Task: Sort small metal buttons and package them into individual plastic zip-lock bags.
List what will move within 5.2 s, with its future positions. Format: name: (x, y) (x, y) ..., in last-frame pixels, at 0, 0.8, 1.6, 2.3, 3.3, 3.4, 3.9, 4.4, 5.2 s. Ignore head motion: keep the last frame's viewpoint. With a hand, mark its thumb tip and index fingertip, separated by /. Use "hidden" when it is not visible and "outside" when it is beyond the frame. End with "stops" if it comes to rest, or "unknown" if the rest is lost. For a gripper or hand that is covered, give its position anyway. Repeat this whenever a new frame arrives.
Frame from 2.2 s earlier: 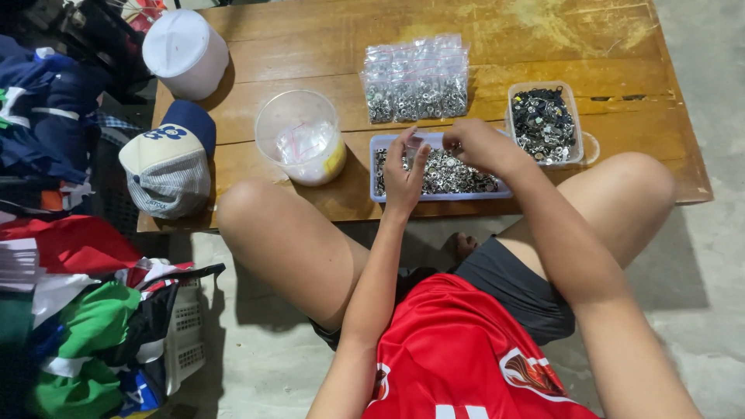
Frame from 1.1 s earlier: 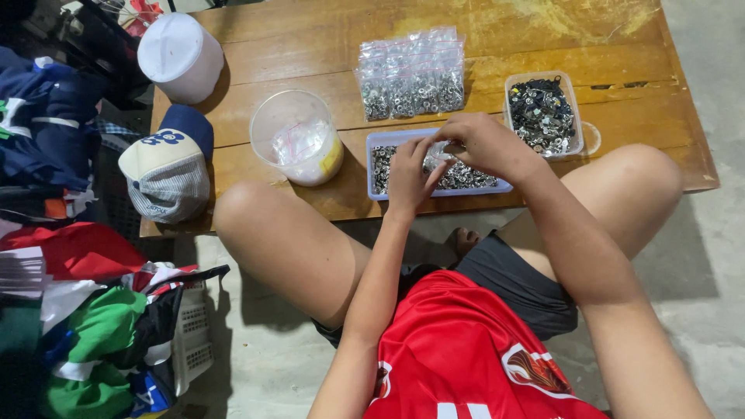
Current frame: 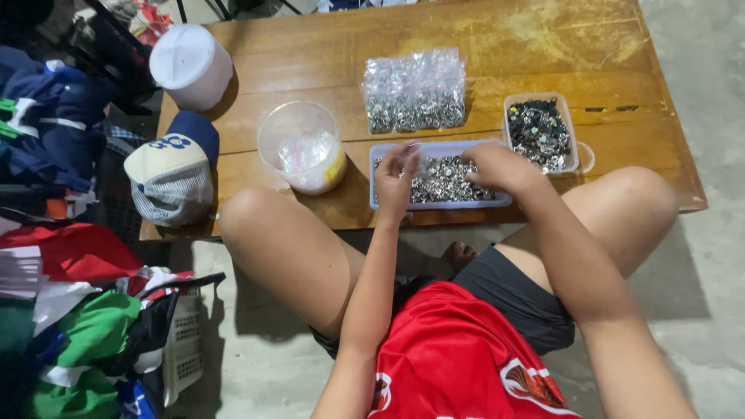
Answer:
small clear zip-lock bag: (407, 161) (388, 160) (403, 156) (421, 165) (440, 174) (441, 175) (438, 174) (427, 172) (442, 173)
left hand: (419, 156)/(413, 142) (415, 165)/(384, 137) (418, 158)/(411, 138) (439, 170)/(430, 141) (460, 185)/(446, 158) (461, 186)/(446, 159) (455, 179)/(444, 158) (448, 172)/(438, 153) (456, 184)/(442, 162)
right hand: (466, 176)/(462, 165) (455, 189)/(447, 172) (465, 185)/(460, 180) (465, 174)/(462, 169) (458, 160)/(453, 152) (458, 160)/(453, 151) (458, 153)/(452, 146) (453, 189)/(450, 165) (460, 178)/(456, 169)

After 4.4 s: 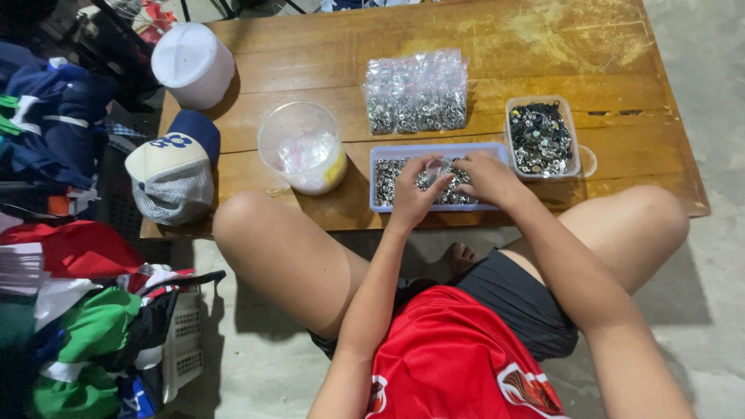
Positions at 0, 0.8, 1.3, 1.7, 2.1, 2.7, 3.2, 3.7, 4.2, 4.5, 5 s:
small clear zip-lock bag: (433, 176) (448, 177) (407, 167) (416, 165) (432, 175) (434, 179) (434, 181) (423, 177) (436, 178) (439, 175) (431, 169)
left hand: (454, 177)/(444, 157) (462, 188)/(448, 166) (431, 163)/(411, 154) (441, 169)/(422, 150) (449, 182)/(434, 158) (447, 185)/(437, 162) (444, 187)/(438, 163) (447, 177)/(428, 168) (450, 185)/(428, 169) (445, 185)/(436, 171) (437, 182)/(429, 176)
right hand: (459, 192)/(456, 169) (466, 182)/(462, 172) (452, 190)/(445, 178) (457, 175)/(453, 170) (468, 152)/(466, 140) (459, 158)/(452, 148) (443, 168)/(438, 160) (447, 191)/(434, 166) (438, 196)/(438, 198) (433, 192)/(436, 193) (430, 188)/(435, 188)

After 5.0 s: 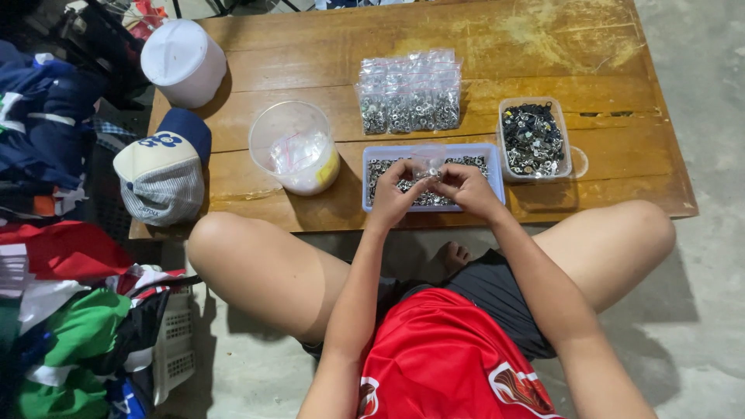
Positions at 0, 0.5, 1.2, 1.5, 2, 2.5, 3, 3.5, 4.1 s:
small clear zip-lock bag: (427, 166) (423, 173) (423, 171) (421, 174) (424, 176) (432, 186) (427, 182) (409, 172) (402, 172)
left hand: (433, 179)/(425, 173) (426, 182)/(419, 179) (426, 176)/(425, 176) (428, 181)/(415, 182) (414, 170)/(428, 167) (427, 200)/(433, 163) (432, 204)/(432, 164) (425, 179)/(418, 161) (419, 175)/(407, 152)
right hand: (426, 185)/(431, 185) (425, 188)/(428, 184) (427, 185)/(431, 188) (426, 187)/(429, 186) (428, 184)/(432, 190) (438, 190)/(435, 199) (440, 186)/(433, 190) (437, 171)/(434, 165) (419, 193)/(418, 186)

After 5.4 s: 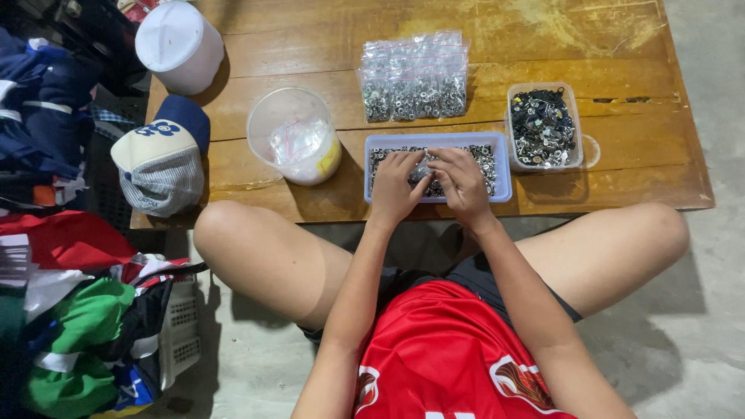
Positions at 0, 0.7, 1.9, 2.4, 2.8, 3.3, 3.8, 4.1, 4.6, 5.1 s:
small clear zip-lock bag: (419, 170) (402, 158) (364, 152) (381, 147) (399, 147) (402, 161) (416, 165) stops
left hand: (429, 176)/(426, 154) (418, 159)/(410, 143) (386, 159)/(370, 126) (360, 133)/(389, 114) (417, 151)/(409, 124) (424, 166)/(410, 139) (432, 178)/(423, 145) stops
right hand: (436, 170)/(425, 163) (427, 168)/(433, 172) (417, 176)/(422, 176) (431, 184)/(428, 170) (438, 169)/(434, 159) (436, 169)/(431, 162) (430, 178)/(430, 172) (439, 165)/(434, 158) stops

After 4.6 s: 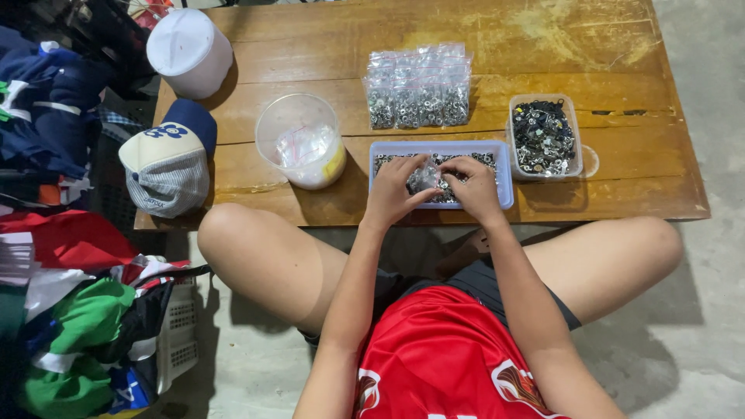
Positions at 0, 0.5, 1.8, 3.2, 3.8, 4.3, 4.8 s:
right hand: (444, 176)/(437, 168) (444, 173)/(437, 167) (443, 177)/(437, 167) (436, 179)/(433, 179) (433, 177)/(428, 173) (431, 186)/(419, 174) (448, 199)/(441, 163)

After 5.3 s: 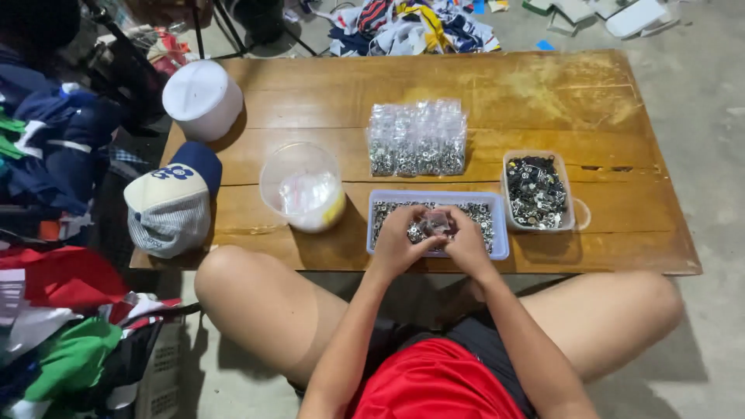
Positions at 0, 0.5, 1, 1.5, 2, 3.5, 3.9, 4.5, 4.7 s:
left hand: (441, 238)/(427, 213) (429, 220)/(421, 219) (434, 232)/(423, 224) (432, 233)/(420, 224) (437, 235)/(425, 217) (436, 229)/(421, 223) stops
right hand: (439, 241)/(431, 211) (432, 236)/(432, 204) (429, 238)/(427, 206) (430, 240)/(433, 233) (421, 235)/(427, 214) (434, 234)/(429, 218) (431, 233)/(427, 217) (435, 238)/(433, 219) (435, 238)/(433, 211)

